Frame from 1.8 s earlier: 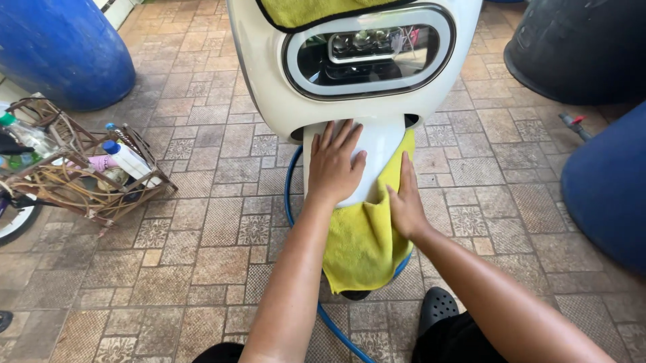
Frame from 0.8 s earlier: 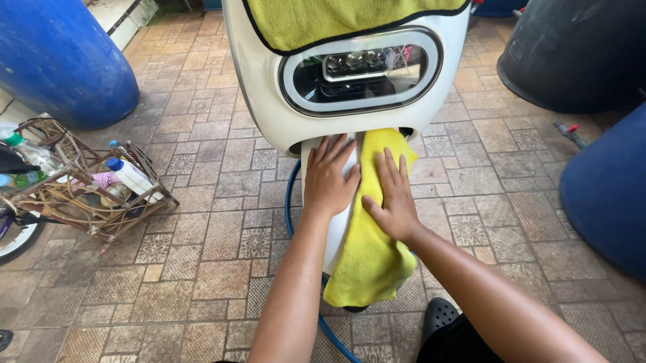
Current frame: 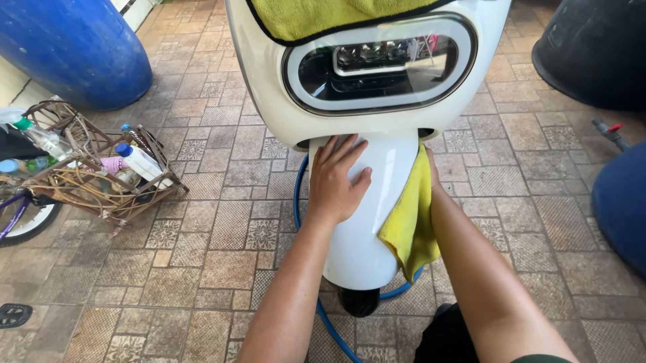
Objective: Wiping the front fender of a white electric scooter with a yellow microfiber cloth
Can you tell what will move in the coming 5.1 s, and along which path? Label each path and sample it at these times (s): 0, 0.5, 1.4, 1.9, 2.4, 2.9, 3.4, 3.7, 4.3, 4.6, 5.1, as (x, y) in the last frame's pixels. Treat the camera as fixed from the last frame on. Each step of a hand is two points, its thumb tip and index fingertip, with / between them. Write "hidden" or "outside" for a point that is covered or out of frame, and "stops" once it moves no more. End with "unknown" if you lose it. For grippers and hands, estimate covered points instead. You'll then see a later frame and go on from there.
yellow microfiber cloth: (412, 217) (396, 225) (392, 228) (386, 220) (383, 225) (379, 218) (385, 218) (386, 216) (390, 215) (391, 222) (412, 223)
left hand: (368, 172)/(366, 142) (371, 169)/(368, 142) (366, 165)/(373, 141) (363, 163)/(373, 139) (362, 163)/(370, 138) (356, 157)/(349, 131) stops
right hand: (413, 153)/(414, 144) (386, 189)/(413, 154) (368, 213)/(389, 168) (381, 138)/(407, 116) (369, 211)/(384, 166) (362, 145)/(383, 119) (367, 207)/(378, 160) (364, 174)/(375, 131) (376, 153)/(391, 113) (391, 161)/(408, 122) (426, 145)/(419, 149)

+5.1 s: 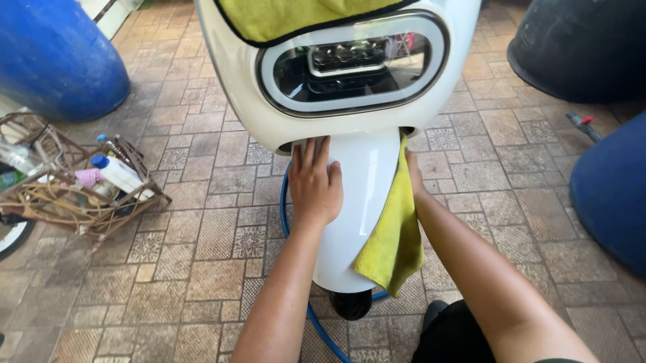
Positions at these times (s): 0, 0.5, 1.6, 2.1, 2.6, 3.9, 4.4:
yellow microfiber cloth: (395, 227) (381, 221) (373, 203) (385, 206) (400, 200) (381, 193) (365, 188)
white scooter front fender with wheel: (351, 210) (351, 214) (365, 193) (373, 192) (363, 181) (387, 179) (389, 180)
left hand: (337, 166)/(329, 137) (335, 173)/(333, 142) (320, 178)/(301, 149) (326, 177)/(313, 155) (341, 185)/(312, 162) (318, 185)/(300, 169) (302, 183)/(301, 170)
right hand: (405, 149)/(399, 152) (348, 185)/(363, 139) (346, 212)/(344, 166) (366, 212)/(351, 177) (373, 160)/(376, 122) (353, 215)/(330, 194) (321, 189)/(306, 165)

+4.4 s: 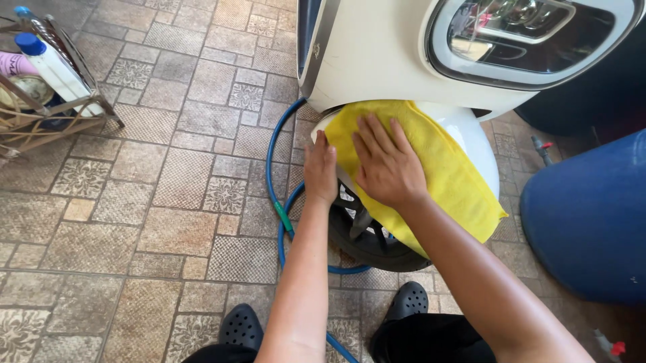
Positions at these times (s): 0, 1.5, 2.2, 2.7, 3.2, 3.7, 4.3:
yellow microfiber cloth: (416, 173) (355, 168) (401, 194) (477, 200) (414, 211) (419, 206) (416, 221)
white scooter front fender with wheel: (412, 169) (407, 167) (403, 170) (402, 169) (408, 178) (408, 190) (409, 200)
left hand: (332, 150)/(324, 134) (314, 141)/(313, 133) (402, 193)/(380, 162) (472, 190)/(468, 152) (419, 141)/(409, 126) (425, 192)/(437, 132) (434, 178)/(440, 149)
right hand: (361, 163)/(354, 130) (314, 138)/(325, 129) (410, 213)/(427, 180) (507, 164)/(494, 169) (454, 207)/(450, 201) (439, 168)/(454, 164) (448, 189)/(445, 178)

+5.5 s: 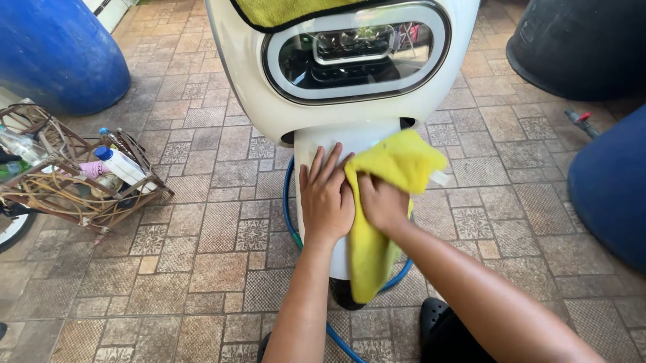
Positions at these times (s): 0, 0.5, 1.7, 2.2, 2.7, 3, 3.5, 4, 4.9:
yellow microfiber cloth: (386, 197) (399, 216) (383, 192) (379, 189) (373, 184) (399, 187) (394, 220) (364, 183) (350, 170)
left hand: (346, 181)/(356, 154) (347, 178)/(353, 155) (345, 177)/(346, 150) (342, 182)/(341, 156) (337, 182)/(339, 155) (336, 182)/(339, 155) (336, 173)/(339, 148) (326, 177)/(330, 153) (348, 168)/(331, 136)
right hand: (353, 169)/(365, 177) (383, 172)/(383, 171) (366, 202)/(373, 174) (362, 132)/(375, 147) (353, 152)/(369, 142) (401, 135)/(389, 132) (370, 165)/(373, 151) (335, 169)/(342, 172) (360, 154)/(367, 122)

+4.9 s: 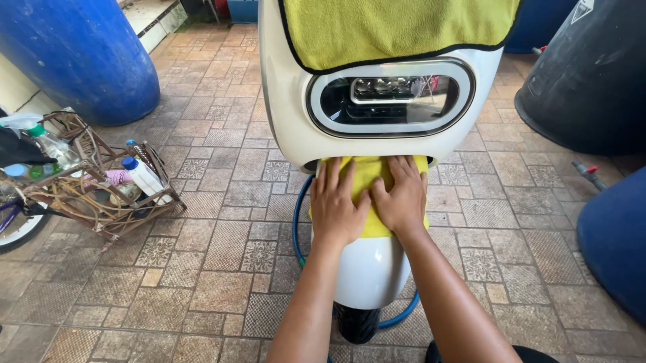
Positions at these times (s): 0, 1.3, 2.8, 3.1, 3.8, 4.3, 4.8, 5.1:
yellow microfiber cloth: (368, 197) (363, 192) (359, 225) (365, 187) (363, 193) (362, 236) (364, 261) (321, 253)
left hand: (367, 194)/(353, 163) (377, 177)/(366, 155) (363, 236)/(354, 195) (374, 177)/(363, 145) (376, 183)/(364, 156) (366, 253)/(351, 214) (348, 264)/(328, 237) (278, 249)/(270, 235)
right hand: (378, 182)/(386, 152) (380, 170)/(403, 147) (377, 230)/(405, 199) (382, 170)/(408, 148) (384, 175)/(409, 151) (371, 243)/(400, 209) (366, 232)/(361, 213) (320, 233)/(317, 229)

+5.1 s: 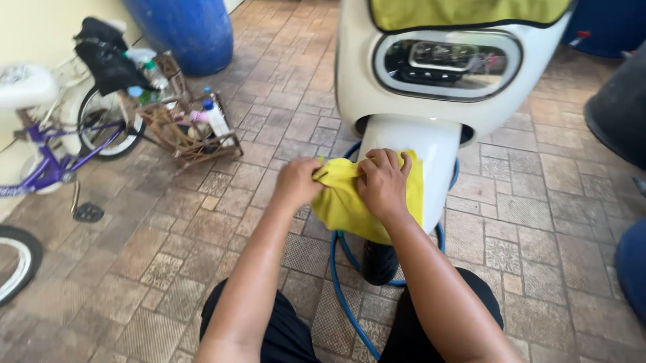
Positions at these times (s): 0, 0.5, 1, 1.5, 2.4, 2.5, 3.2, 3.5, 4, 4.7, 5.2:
yellow microfiber cloth: (361, 197) (289, 203) (271, 209) (253, 208) (288, 188) (288, 183) (297, 207) (301, 218) (295, 222) (307, 211) (291, 213)
left hand: (324, 187)/(319, 174) (277, 189)/(265, 189) (251, 186)/(238, 185) (268, 179)/(254, 179) (206, 182)/(207, 178) (201, 175)/(202, 170) (248, 178)/(249, 170) (275, 195)/(285, 177) (295, 191)/(293, 187) (290, 213)/(285, 210) (261, 191)/(261, 192)
right hand: (364, 178)/(361, 174) (322, 182)/(322, 177) (314, 193)/(315, 190) (289, 210)/(284, 177) (331, 157)/(340, 154) (338, 146)/(349, 148) (322, 160)/(324, 162) (299, 182)/(297, 181) (300, 186)/(296, 189) (315, 184)/(301, 174) (313, 186)/(309, 179)

